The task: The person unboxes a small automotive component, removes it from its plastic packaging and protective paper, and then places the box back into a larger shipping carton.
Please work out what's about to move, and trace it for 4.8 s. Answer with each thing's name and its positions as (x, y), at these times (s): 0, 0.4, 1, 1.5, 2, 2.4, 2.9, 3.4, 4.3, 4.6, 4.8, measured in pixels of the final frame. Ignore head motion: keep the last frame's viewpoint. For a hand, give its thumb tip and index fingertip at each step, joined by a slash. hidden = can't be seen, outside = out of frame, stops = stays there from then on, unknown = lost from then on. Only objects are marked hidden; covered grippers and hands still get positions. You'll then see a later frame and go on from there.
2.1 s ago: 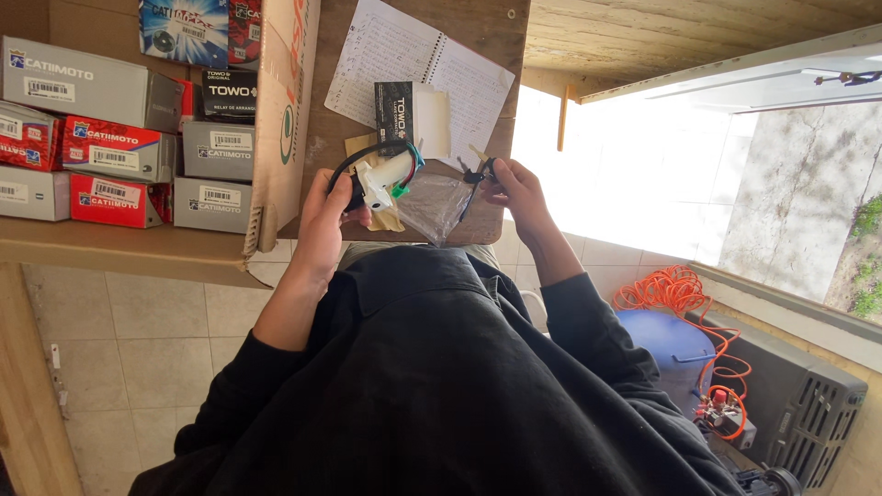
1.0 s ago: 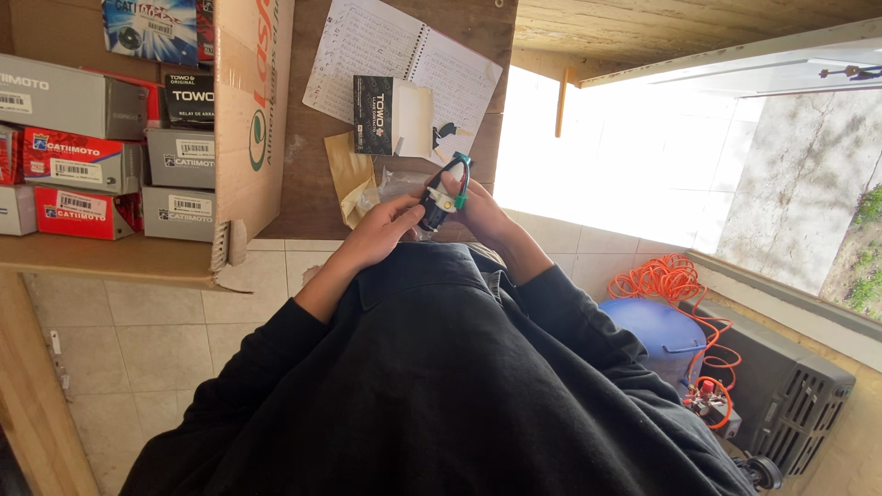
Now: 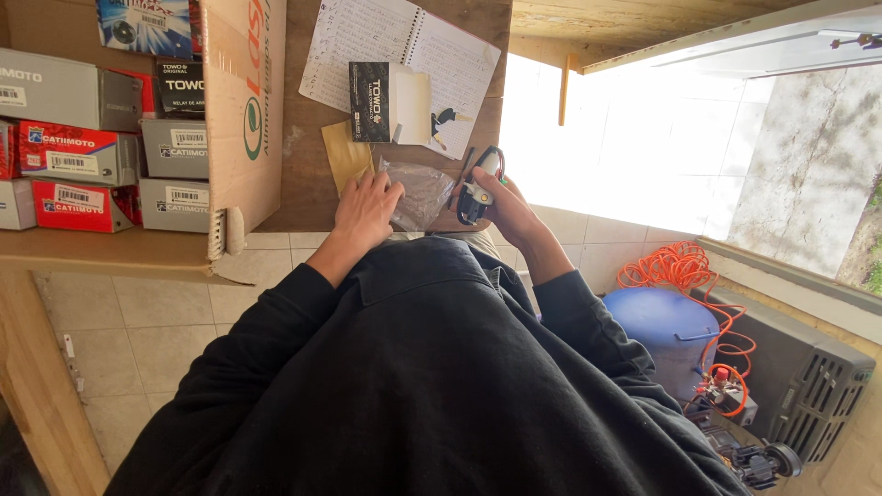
white ignition switch with cable and green connector: (481, 186) (458, 183) (439, 179) (414, 174) (382, 168) (388, 180) (363, 174) (369, 184) (380, 170) (367, 169) (360, 168)
clear plastic bag: (418, 193) (378, 224) stops
yellow cloth: (346, 157) (351, 166) (317, 189) (402, 179) (369, 162) (364, 189) (319, 163) (329, 196) (305, 170) stops
left hand: (385, 220)/(393, 199) (357, 198)/(342, 170) (320, 175)/(313, 190) (402, 192)/(396, 135) (377, 161)/(378, 137) (389, 168)/(390, 161) (366, 145)/(370, 160) (337, 161)/(327, 189) (402, 201)/(366, 137) (385, 191)/(353, 133) (382, 191)/(346, 136)
right hand: (468, 169)/(457, 170) (449, 186)/(447, 158) (434, 190)/(438, 151) (411, 192)/(410, 118) (416, 207)/(403, 150) (374, 194)/(391, 126) (373, 201)/(391, 191) (377, 196)/(385, 172) (396, 183)/(399, 173) (421, 157)/(410, 172) (403, 176)/(398, 198)

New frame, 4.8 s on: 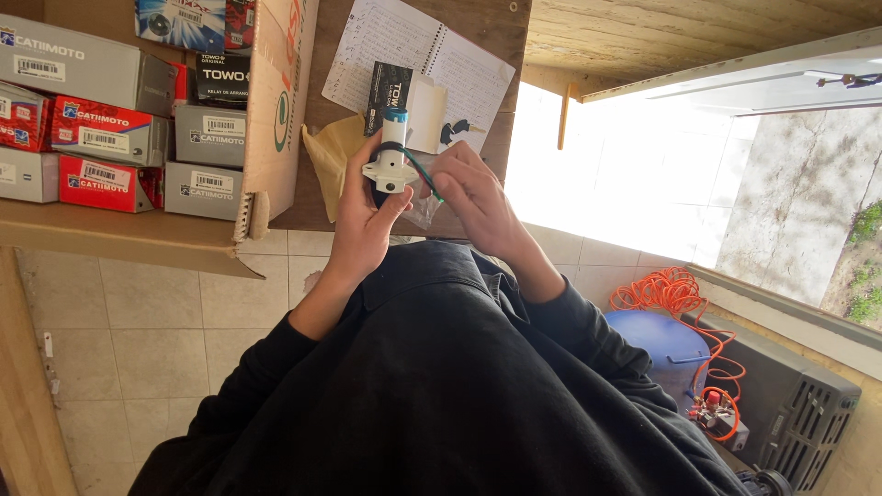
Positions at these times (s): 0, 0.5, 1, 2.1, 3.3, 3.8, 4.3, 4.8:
white ignition switch with cable and green connector: (391, 163) (394, 164) (417, 177) (418, 174) (423, 184) (422, 192) (419, 182) (448, 172)
left hand: (409, 187)/(378, 133) (408, 188)/(389, 145) (425, 209)/(403, 145) (395, 201)/(404, 142) (426, 215)/(412, 151) (441, 219)/(420, 159) (421, 198)/(414, 159) (442, 163)/(444, 145)
right hand: (435, 171)/(424, 194) (418, 185)/(418, 199) (436, 162)/(436, 164) (432, 194)/(435, 189) (447, 185)/(458, 166) (435, 199)/(461, 152) (433, 198)/(449, 177) (468, 161)/(438, 116)

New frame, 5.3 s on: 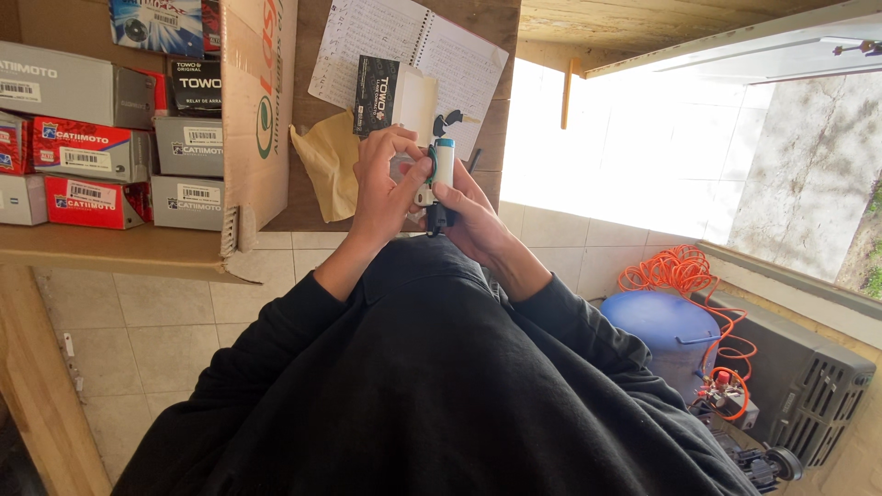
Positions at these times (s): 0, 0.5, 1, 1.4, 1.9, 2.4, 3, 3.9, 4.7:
white ignition switch with cable and green connector: (440, 182) (471, 187) (469, 194) (465, 204) (431, 201) (427, 207) (425, 188) (404, 196) (410, 191)
clear plastic bag: (402, 169) (402, 169) (404, 189) (410, 196) (351, 246) (378, 258) (402, 253) (392, 391) (451, 274)
left hand: (430, 156)/(421, 155) (392, 199)/(366, 162) (431, 218)/(402, 184) (396, 193)/(389, 193) (418, 206)/(418, 203) (421, 194)/(417, 189) (442, 218)/(437, 213) (375, 168)/(376, 159) (422, 208)/(420, 167)
right hand: (433, 183)/(420, 151) (452, 205)/(464, 165) (451, 212)/(471, 179) (451, 219)/(466, 185) (408, 222)/(419, 202) (403, 223)/(416, 199) (434, 204)/(418, 172) (408, 264)/(416, 172) (435, 185)/(450, 193)

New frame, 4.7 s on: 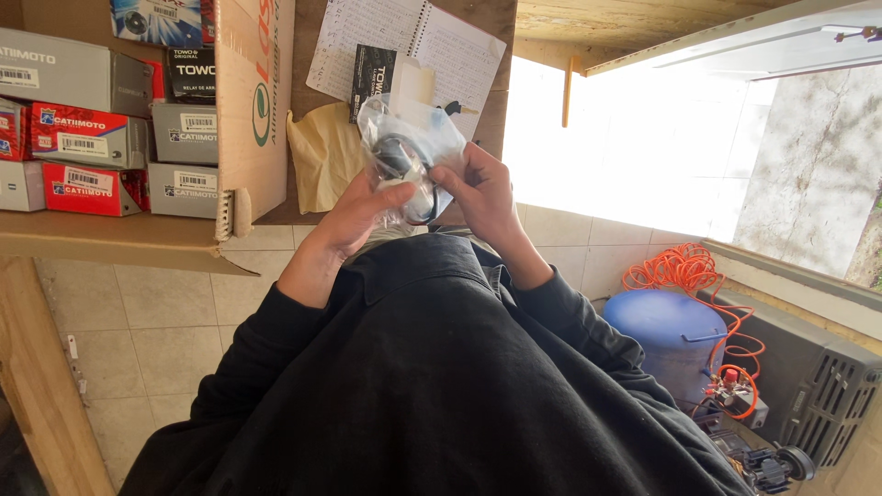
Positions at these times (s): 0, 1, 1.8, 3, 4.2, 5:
white ignition switch with cable and green connector: (407, 176) (386, 177) (406, 180) (384, 167) (404, 174) (449, 124)
bunch of black-headed keys: (453, 107) (446, 137) (456, 145) hidden hidden hidden
clear plastic bag: (409, 157) (395, 165) (410, 171) (393, 158) (411, 149) (458, 111)
left hand: (418, 192)/(416, 154) (409, 207)/(382, 163) (425, 216)/(406, 164) (402, 212)/(391, 141) (310, 121)/(363, 108) (389, 143)/(390, 149)
right hand: (430, 169)/(446, 178) (446, 150)/(453, 135) (425, 145)/(441, 136) (433, 177)/(444, 166) (434, 173)/(435, 137) (500, 118)/(475, 94)

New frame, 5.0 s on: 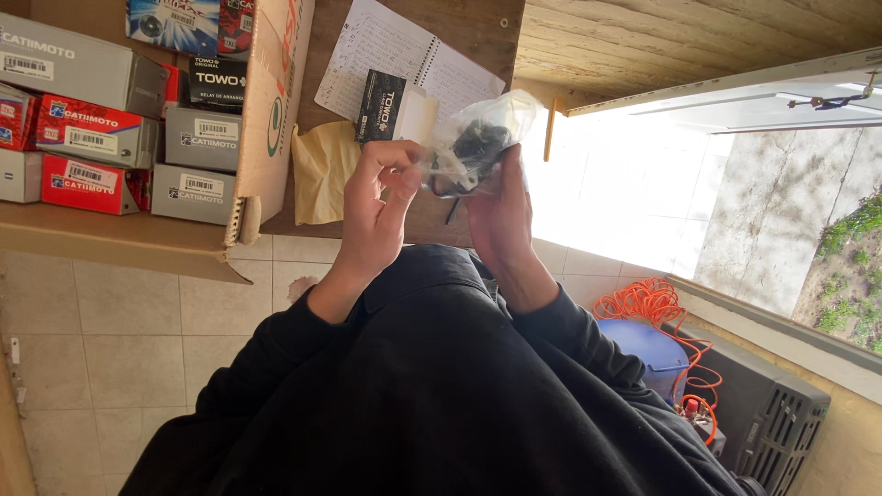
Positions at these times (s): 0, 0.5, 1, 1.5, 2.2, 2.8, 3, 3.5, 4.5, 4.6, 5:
white ignition switch with cable and green connector: (466, 154) (442, 185) (434, 219) (429, 210) (427, 216) (438, 227) (423, 214) (427, 206) (457, 177) (454, 173) (437, 157)
clear plastic bag: (475, 143) (451, 182) (431, 211) (430, 206) (427, 203) (443, 219) (435, 209) (427, 212) (459, 175) (455, 171) (439, 156)
left hand: (415, 168)/(413, 173) (405, 164)/(431, 149) (412, 170)/(421, 177) (421, 176)/(430, 168) (411, 164)/(408, 148) (452, 259)/(445, 188) (447, 243)/(434, 182) (410, 203)/(419, 188) (394, 129)/(360, 98) (392, 124)/(355, 97) (388, 164)/(365, 106)
right hand: (510, 153)/(487, 129) (506, 174)/(495, 141) (413, 255)/(441, 184) (462, 185)/(457, 187) (434, 184)/(443, 192) (458, 194)/(460, 172) (502, 185)/(494, 142) (398, 213)/(407, 195) (452, 169)/(461, 161) (450, 168)/(456, 158) (434, 161)/(439, 147)

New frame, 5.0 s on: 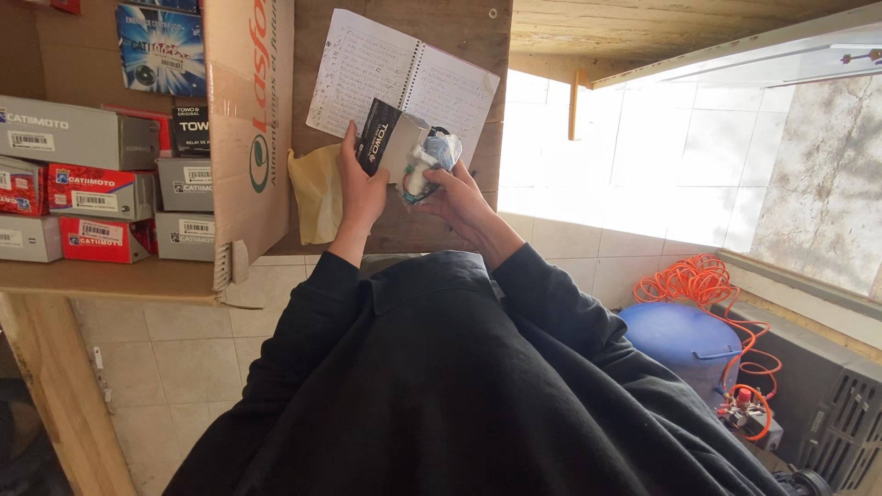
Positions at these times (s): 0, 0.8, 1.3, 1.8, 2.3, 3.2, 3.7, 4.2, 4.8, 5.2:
white ignition switch with cable and green connector: (426, 167) (426, 189) (406, 177) (406, 183) (402, 182) hidden hidden hidden hidden hidden
clear plastic bag: (429, 165) (427, 192) (407, 174) (406, 181) (402, 181) hidden hidden hidden hidden hidden
small black TOWO box: (383, 139) (391, 187) (391, 189) (400, 192) (401, 185) (391, 210) (388, 212) (391, 212) (348, 208) (312, 238)
left hand: (381, 176)/(352, 121) (386, 221)/(369, 153) (404, 223)/(366, 177) (406, 222)/(379, 178) (399, 211)/(380, 175) (401, 238)/(384, 184) (385, 207)/(369, 177) (394, 206)/(381, 209) (359, 198)/(337, 203) (331, 217)/(310, 202)
right hand: (423, 171)/(429, 155) (422, 185)/(424, 174) (398, 190)/(425, 187) (402, 204)/(418, 199) (415, 190)/(448, 163) (397, 229)/(409, 199) (396, 232)/(411, 209) (395, 227)/(413, 188) (394, 202)/(387, 191) (381, 227)/(383, 219)

